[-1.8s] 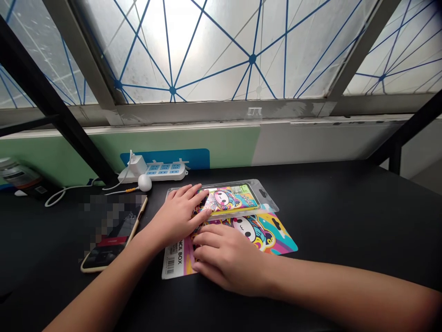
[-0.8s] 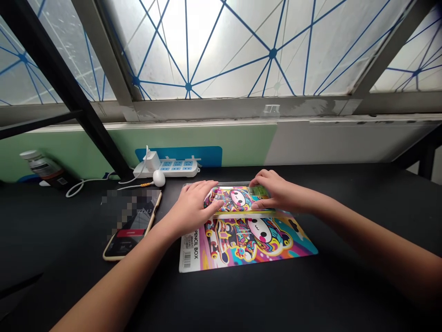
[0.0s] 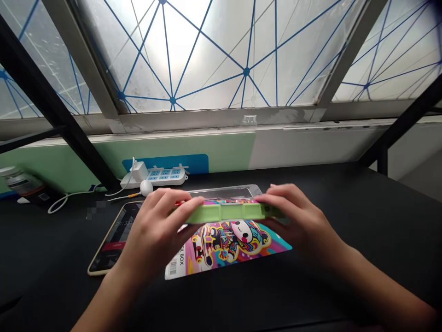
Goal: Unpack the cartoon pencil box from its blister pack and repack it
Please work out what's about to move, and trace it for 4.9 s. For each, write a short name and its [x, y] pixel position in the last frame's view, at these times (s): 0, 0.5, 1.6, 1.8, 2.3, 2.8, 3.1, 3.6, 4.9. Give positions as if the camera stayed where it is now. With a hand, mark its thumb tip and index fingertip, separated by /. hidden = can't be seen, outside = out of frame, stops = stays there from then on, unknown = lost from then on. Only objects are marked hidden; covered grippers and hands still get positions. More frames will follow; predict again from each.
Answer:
green cartoon pencil box: [222, 210] [226, 257] [232, 255] [235, 253] [232, 253] [227, 259] [224, 255] [221, 248] [227, 251]
left hand: [198, 219]/[205, 204] [195, 281]/[192, 243] [191, 267]/[174, 233] [189, 268]/[181, 239] [193, 264]/[184, 242] [197, 281]/[168, 229] [196, 276]/[166, 228] [188, 272]/[185, 234] [185, 279]/[171, 231]
right hand: [262, 216]/[255, 203] [272, 268]/[263, 263] [294, 263]/[266, 233] [277, 270]/[263, 235] [271, 238]/[265, 229] [257, 237]/[249, 224] [224, 239]/[221, 235] [223, 227]/[220, 226] [276, 259]/[263, 215]

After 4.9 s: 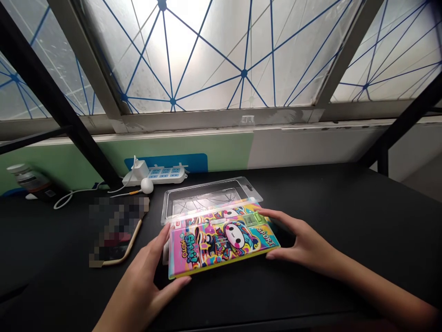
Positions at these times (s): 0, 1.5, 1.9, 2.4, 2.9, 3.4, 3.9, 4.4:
green cartoon pencil box: [221, 244] [209, 192] [202, 195] [201, 195] [198, 199] [200, 203] [204, 215] [203, 217]
colorful cartoon backing card: [215, 217] [223, 223] [225, 238] [224, 238] [242, 246] [264, 208] [278, 215] [284, 212]
clear plastic blister shell: [209, 198] [212, 191] [205, 195] [202, 195] [200, 199] [200, 203] [204, 216] [202, 217]
left hand: [180, 270]/[168, 224] [208, 205]/[201, 191] [202, 204]/[193, 192] [202, 205]/[198, 190] [199, 200]/[197, 199] [201, 205]/[199, 202] [211, 213]/[214, 205] [211, 215]/[215, 205]
right hand: [268, 253]/[258, 211] [235, 275]/[216, 229] [227, 239]/[229, 222] [228, 235]/[231, 219] [236, 222]/[248, 222] [254, 187]/[262, 194] [251, 199]/[264, 207] [249, 203]/[254, 204]

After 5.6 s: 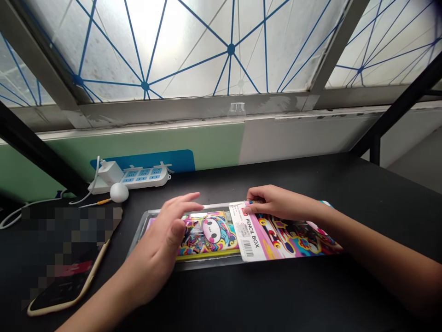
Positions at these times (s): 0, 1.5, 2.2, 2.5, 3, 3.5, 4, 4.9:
green cartoon pencil box: [195, 235] hidden hidden hidden [205, 231] [208, 233] [209, 234] [207, 228]
colorful cartoon backing card: [287, 232] [221, 234] [224, 234] [217, 223] [209, 259] [212, 258] [213, 259] [208, 203]
clear plastic blister shell: [195, 237] hidden hidden [218, 200] [205, 235] [208, 235] [209, 236] [207, 228]
left hand: [181, 216]/[203, 208] [168, 216]/[166, 185] [168, 201]/[161, 188] [152, 186]/[155, 180] [184, 241]/[194, 212] [190, 256]/[205, 216] [189, 256]/[204, 216] [193, 236]/[185, 197]
right hand: [244, 210]/[254, 210] [228, 209]/[231, 199] [238, 211]/[244, 204] [243, 214]/[251, 204] [249, 243]/[244, 248] [235, 253]/[232, 242] [238, 251]/[224, 212] [239, 244]/[226, 205]

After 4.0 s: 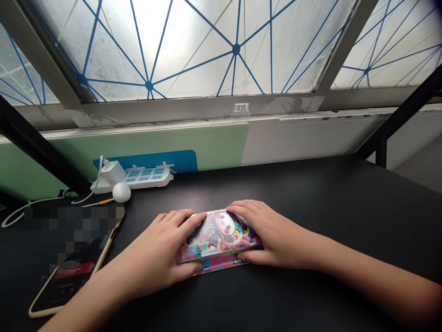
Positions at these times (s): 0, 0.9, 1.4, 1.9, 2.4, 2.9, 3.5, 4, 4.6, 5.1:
green cartoon pencil box: [213, 236] [211, 231] [216, 224] hidden hidden hidden hidden hidden hidden [204, 222]
colorful cartoon backing card: [216, 262] [212, 205] [216, 213] [213, 221] [214, 221] [214, 221] [222, 222] [232, 219] [254, 218] [285, 215]
clear plastic blister shell: [213, 239] [211, 231] [216, 227] hidden hidden hidden hidden [163, 207] [186, 216] [206, 224]
left hand: [192, 259]/[208, 218] [197, 239]/[188, 198] [193, 229]/[193, 218] [197, 238]/[194, 227] [207, 251]/[199, 203] [207, 251]/[197, 204] unknown
right hand: [242, 254]/[227, 214] [243, 247]/[231, 208] [247, 226]/[238, 214] [242, 235]/[230, 226] [236, 266]/[217, 231] [238, 273]/[218, 232] [257, 262]/[244, 239] [247, 270]/[224, 224] [237, 277]/[216, 221] [251, 257]/[237, 209]

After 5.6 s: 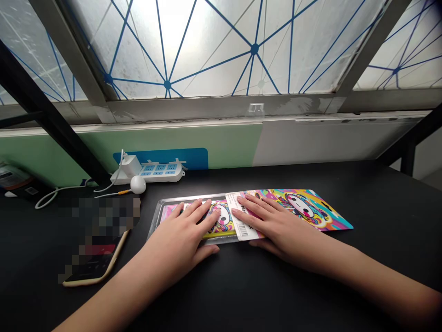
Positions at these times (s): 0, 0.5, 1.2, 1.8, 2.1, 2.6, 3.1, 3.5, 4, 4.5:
green cartoon pencil box: [211, 219] [193, 210] [212, 211] [215, 208] [216, 209] [215, 208] [215, 209] [213, 209] [212, 211] [217, 208]
colorful cartoon backing card: [286, 213] [306, 202] [262, 291] [227, 263] [225, 262] [226, 261] [223, 259] [221, 262] stops
clear plastic blister shell: [211, 221] [195, 210] [216, 211] stops
left hand: [216, 247]/[222, 213] [198, 216]/[198, 209] [207, 219]/[214, 208] [210, 234]/[216, 205] [207, 223]/[216, 205] [206, 219]/[216, 205] [204, 220]/[215, 205] [205, 219]/[209, 194] [204, 218]/[205, 190] [190, 216]/[192, 191]
right hand: [254, 234]/[233, 212] [285, 206]/[251, 193] outside/[182, 295] [172, 319]/[173, 264] [171, 318]/[169, 260] [168, 316]/[166, 269] [181, 278]/[189, 278] [238, 208]/[239, 195] [242, 222]/[238, 195] [243, 212]/[245, 199]

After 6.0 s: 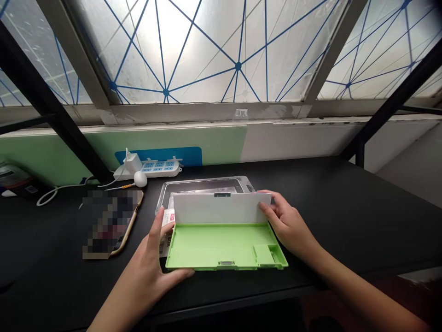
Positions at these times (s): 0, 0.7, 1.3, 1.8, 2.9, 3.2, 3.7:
green cartoon pencil box: [224, 240] [218, 232] [217, 233] [222, 231] [215, 227] [214, 228] [212, 229]
left hand: [182, 259]/[161, 209] [176, 242]/[169, 213] [182, 249]/[179, 223] [184, 246]/[182, 230] [180, 251]/[164, 208] [179, 250]/[165, 207] [160, 240]/[177, 224]
right hand: [260, 203]/[255, 196] [259, 237]/[264, 199] [261, 235]/[254, 211] [264, 221]/[260, 209] [216, 218]/[215, 213] [215, 215]/[214, 215] [229, 232]/[227, 233]

